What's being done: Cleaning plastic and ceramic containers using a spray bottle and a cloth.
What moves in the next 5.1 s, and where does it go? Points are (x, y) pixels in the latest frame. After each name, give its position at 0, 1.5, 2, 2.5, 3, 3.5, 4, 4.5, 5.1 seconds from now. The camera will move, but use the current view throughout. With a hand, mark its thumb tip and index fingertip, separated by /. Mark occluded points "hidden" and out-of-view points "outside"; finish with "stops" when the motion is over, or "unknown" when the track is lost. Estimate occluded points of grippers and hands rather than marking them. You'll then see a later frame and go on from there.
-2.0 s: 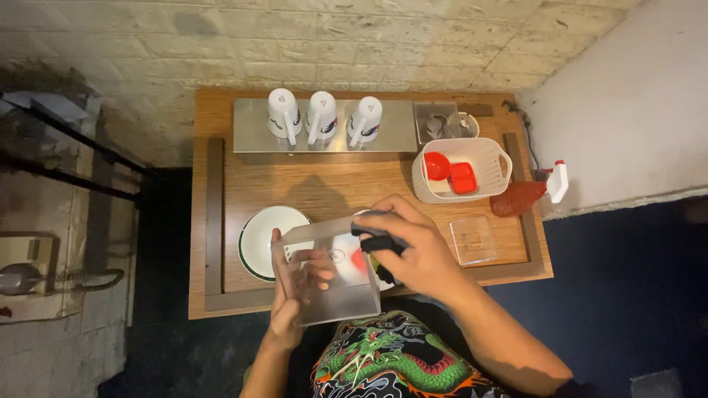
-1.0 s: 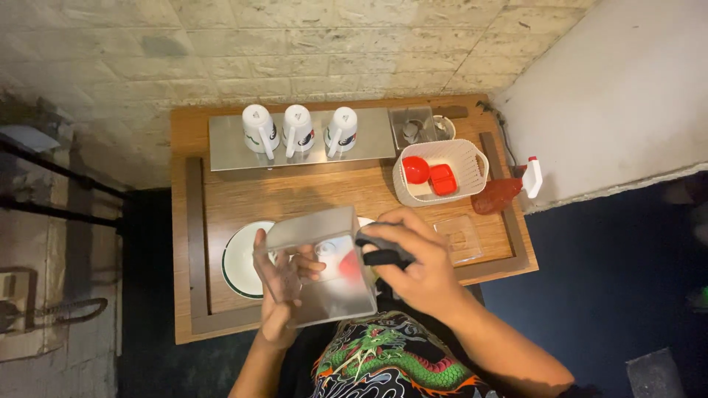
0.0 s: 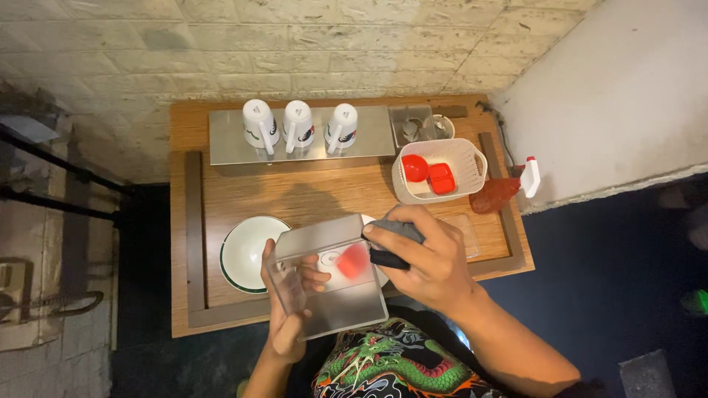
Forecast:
clear plastic container: (327, 276) (323, 273) (318, 264) (323, 264) (329, 262) (321, 251) (317, 251) (329, 249) (396, 248)
gray cloth with black trim: (392, 242) (396, 246) (393, 248) (398, 241) (406, 249) (394, 264) (392, 270) (402, 273) (487, 220)
left hand: (307, 321)/(270, 238) (300, 317)/(266, 238) (295, 310)/(258, 233) (298, 308)/(270, 227) (299, 307)/(279, 220) (300, 281)/(272, 210) (293, 279)/(266, 209) (306, 270)/(281, 205) (377, 267)/(348, 211)
right hand: (376, 254)/(370, 229) (374, 247)/(384, 235) (372, 250)/(381, 239) (379, 244)/(390, 230) (386, 246)/(398, 238) (376, 264)/(384, 255) (374, 273)/(379, 262) (386, 278)/(390, 267) (505, 195)/(501, 175)

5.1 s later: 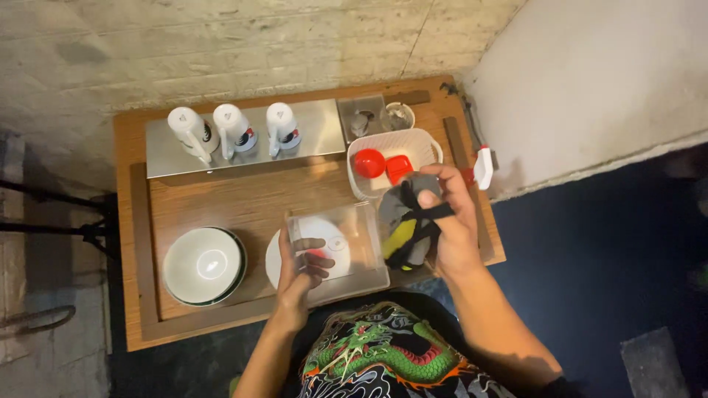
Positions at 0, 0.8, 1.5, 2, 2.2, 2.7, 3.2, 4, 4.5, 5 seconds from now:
clear plastic container: (336, 253) (399, 258) (412, 264) (429, 253) (413, 267) (440, 262) (399, 244) (390, 288) (393, 303) (378, 287)
gray cloth with black trim: (409, 223) (420, 232) (415, 235) (432, 211) (428, 249) (426, 219) (444, 231) (435, 267) (432, 285) (414, 246)
left hand: (311, 276)/(287, 219) (398, 288)/(369, 231) (410, 290)/(385, 239) (414, 293)/(392, 235) (409, 289)/(387, 234) (413, 298)/(403, 242) (390, 238)/(344, 232) (406, 264)/(406, 247) (389, 260)/(397, 244) (357, 269)/(350, 265)
right hand: (423, 196)/(424, 173) (421, 247)/(405, 213) (418, 249)/(400, 217) (429, 221)/(417, 193) (442, 266)/(414, 237) (428, 234)/(407, 205) (436, 254)/(432, 211) (438, 296)/(425, 269) (441, 310)/(425, 296) (417, 247)/(405, 235)

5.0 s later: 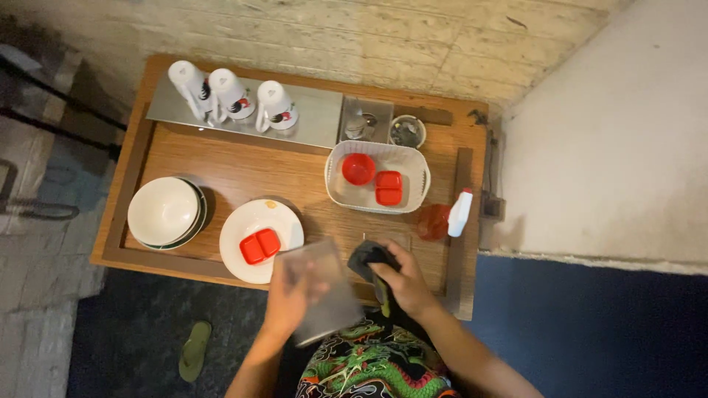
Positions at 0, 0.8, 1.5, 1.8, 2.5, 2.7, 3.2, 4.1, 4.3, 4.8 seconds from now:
clear plastic container: (319, 291) (272, 171) (307, 176) (302, 177) (302, 169) stops
gray cloth with black trim: (373, 265) (267, 184) (281, 181) (272, 171) (245, 109) (212, 114) (326, 217) hidden hidden hidden
white rooster mug: (277, 106) (277, 106) (277, 106) (277, 106) (277, 100) (254, 113) (279, 207) (349, 230) (347, 227) (331, 218)
red spray bottle with white trigger: (444, 219) (444, 219) (444, 219) (444, 219) (444, 219) (444, 219) (444, 219) (474, 231) (408, 258) (386, 250)
left hand: (309, 266)/(306, 259) (255, 196)/(251, 183) (298, 197)/(292, 180) (292, 195)/(287, 178) (287, 136)/(280, 107) (262, 143)/(263, 133) (261, 199)/(267, 210) (322, 219)/(353, 218) (318, 219)/(341, 214) (304, 211)/(327, 205)
right hand: (374, 267)/(370, 251) (290, 204)/(308, 175) (310, 207)/(327, 185) (303, 207)/(321, 182) (280, 135)/(299, 87) (266, 169)/(278, 120) (332, 240)/(358, 221) (456, 223)/(462, 205) (383, 268)/(387, 237) (359, 255)/(363, 230)

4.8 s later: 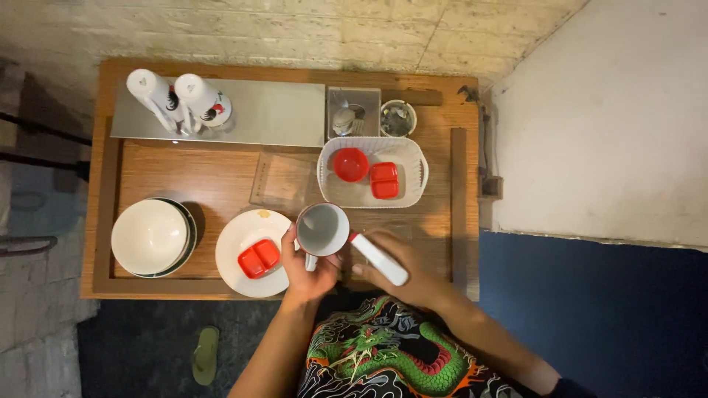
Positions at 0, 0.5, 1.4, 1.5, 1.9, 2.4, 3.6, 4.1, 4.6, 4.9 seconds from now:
white rooster mug: (322, 230) (270, 214) (282, 224) (296, 224) (338, 232) (339, 237) (361, 252) (356, 245) (357, 244) (345, 243)
red spray bottle with white trigger: (382, 262) (336, 256) (328, 260) (338, 260) (372, 269) (400, 272) (426, 283) (429, 276) (429, 276) (451, 252)
left hand: (293, 224)/(316, 214) (273, 215)/(271, 199) (257, 205)/(293, 203) (270, 205)/(306, 207) (321, 226)/(345, 221) (331, 244)/(339, 217) (376, 267)/(354, 230) (376, 264)/(348, 227) (342, 254)/(355, 223) (322, 251)/(344, 223)
right hand: (355, 271)/(356, 244) (326, 263)/(319, 239) (311, 266)/(296, 230) (320, 266)/(308, 233) (353, 273)/(342, 243) (388, 284)/(381, 261) (413, 291)/(401, 268) (415, 286)/(404, 262) (415, 285)/(407, 264) (434, 252)/(438, 232)

